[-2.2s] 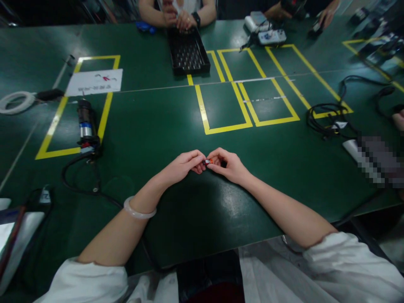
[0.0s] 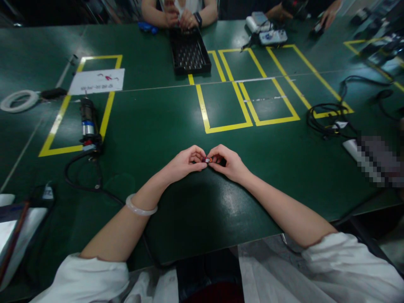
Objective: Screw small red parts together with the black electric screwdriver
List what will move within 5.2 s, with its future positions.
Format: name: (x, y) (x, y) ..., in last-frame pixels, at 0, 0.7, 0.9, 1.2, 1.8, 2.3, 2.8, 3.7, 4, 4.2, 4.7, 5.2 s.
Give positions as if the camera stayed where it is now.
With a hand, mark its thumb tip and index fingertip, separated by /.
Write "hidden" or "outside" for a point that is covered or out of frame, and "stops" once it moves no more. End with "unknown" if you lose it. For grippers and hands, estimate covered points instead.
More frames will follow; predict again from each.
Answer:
black electric screwdriver: (89, 125) (89, 125) (89, 125) (89, 125) (89, 125) (84, 126) (96, 129) (204, 136) (204, 136) (204, 137) (205, 136) (202, 135)
left hand: (208, 167)/(205, 158) (207, 164)/(205, 159) (208, 165)/(205, 160) (208, 164)/(206, 159) (173, 138)/(173, 134) (104, 139)/(83, 133) (118, 145)/(101, 135) (207, 164)/(202, 140) (209, 166)/(203, 141) (209, 166)/(203, 141) (207, 164)/(202, 140) (202, 161)/(199, 139)

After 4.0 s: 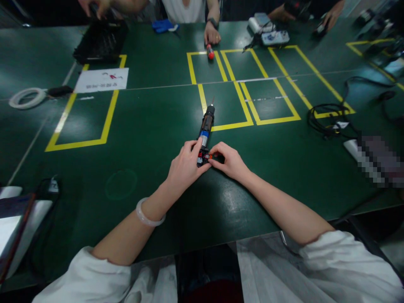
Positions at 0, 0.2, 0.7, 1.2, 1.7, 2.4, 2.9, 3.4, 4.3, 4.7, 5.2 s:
black electric screwdriver: (205, 133) (205, 133) (206, 133) (203, 132) (145, 121) (95, 120) (91, 120) stops
small red part: (209, 157) (208, 156) (205, 157) (201, 156) (145, 142) (97, 136) (189, 144) (206, 159) stops
left hand: (209, 163)/(203, 138) (209, 164)/(203, 138) (207, 161)/(203, 138) (203, 158)/(199, 136) (154, 141)/(141, 126) (107, 136)/(94, 137) (188, 143)/(191, 144) (205, 153)/(209, 154) (210, 165)/(206, 160) (208, 162)/(207, 157) (208, 165)/(205, 155)

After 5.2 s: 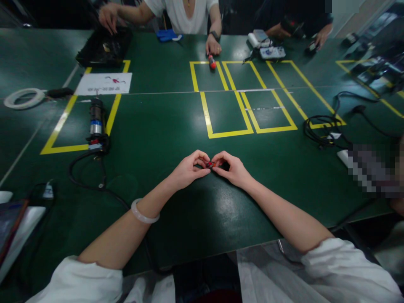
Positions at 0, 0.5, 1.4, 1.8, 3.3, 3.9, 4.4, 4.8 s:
black electric screwdriver: (97, 125) (97, 125) (97, 125) (97, 125) hidden (210, 141) stops
left hand: (212, 172)/(208, 162) (211, 167)/(209, 162) (211, 164)/(208, 165) (211, 164)/(208, 163) unknown

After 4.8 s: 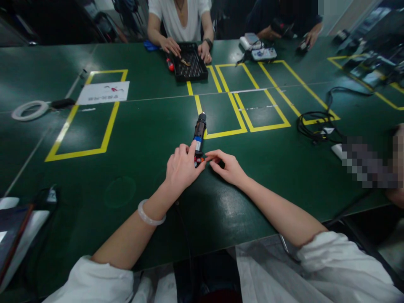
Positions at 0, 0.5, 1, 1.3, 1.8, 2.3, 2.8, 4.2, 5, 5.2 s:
black electric screwdriver: (198, 140) (130, 133) (87, 133) (93, 132) (93, 132) (93, 132) (93, 132) (89, 133) (158, 134) (185, 138)
small red part: (200, 160) (130, 152) (85, 149) (137, 144) (204, 168) (206, 165) (205, 166) (204, 165) (206, 161) (207, 160)
left hand: (204, 161)/(195, 142) (140, 151)/(125, 138) (97, 146)/(84, 150) (136, 139)/(134, 138) (206, 164)/(209, 156) (207, 167)/(206, 167) (207, 168)/(204, 166) (108, 150)/(88, 141) (169, 158)/(155, 143) (192, 163)/(183, 143)
right hand: (212, 164)/(205, 157) (210, 165)/(205, 164) (209, 166)/(204, 166) (209, 166)/(205, 166) (203, 173)/(205, 169) (204, 169)/(206, 164) (205, 166)/(207, 166) (207, 168)/(206, 165) (208, 164)/(207, 159) (209, 162)/(210, 159)

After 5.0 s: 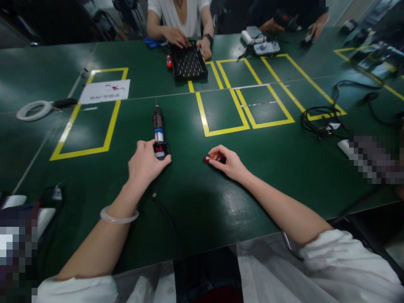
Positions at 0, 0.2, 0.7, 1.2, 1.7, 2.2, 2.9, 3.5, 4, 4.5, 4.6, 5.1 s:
black electric screwdriver: (159, 131) (186, 135) (199, 138) (198, 138) (189, 138) (119, 133) (92, 133) (87, 130) stops
small red part: (208, 158) (208, 157) (210, 158) (206, 158) (194, 159) (124, 151) (99, 151) (136, 135) (204, 166) stops
left hand: (170, 156)/(156, 141) (194, 160)/(184, 140) (205, 165)/(199, 142) (207, 164)/(199, 142) (196, 161)/(190, 141) (133, 149)/(116, 138) (108, 153)/(93, 148) (138, 141)/(137, 134) (203, 164)/(206, 149) (201, 160)/(203, 166) (202, 161)/(203, 166) (203, 165)/(203, 164)
right hand: (209, 162)/(209, 157) (210, 160)/(212, 156) (210, 161)/(212, 159) (212, 159)/(208, 153) (210, 164)/(204, 154) (210, 163)/(204, 158) (210, 164)/(204, 158) (210, 163)/(204, 159) (205, 170)/(205, 166) (205, 166)/(207, 163) stops

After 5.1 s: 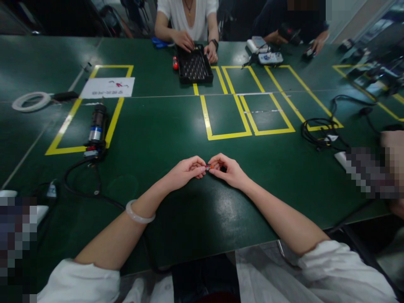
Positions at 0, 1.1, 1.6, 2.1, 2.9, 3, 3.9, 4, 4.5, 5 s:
black electric screwdriver: (97, 130) (97, 130) (97, 130) (97, 130) (178, 142) (191, 143) (206, 145) (206, 145) (188, 139) (104, 130)
small red part: (208, 167) (207, 169) (208, 168) (208, 168) (208, 166) (209, 165) (211, 164) (210, 165) (183, 158) (104, 148)
left hand: (207, 169)/(206, 168) (207, 175)/(204, 169) (136, 138)/(122, 121) (108, 154)/(93, 144) (189, 168)/(177, 148) (199, 171)/(189, 148) (214, 170)/(204, 148) (214, 167)/(203, 146) (188, 160)/(178, 141) (113, 146)/(95, 139)
right hand: (209, 171)/(209, 165) (209, 172)/(209, 169) (210, 171)/(210, 167) (210, 171)/(210, 167) (210, 169)/(210, 166) (210, 168)/(211, 164) (216, 164)/(214, 163) stops

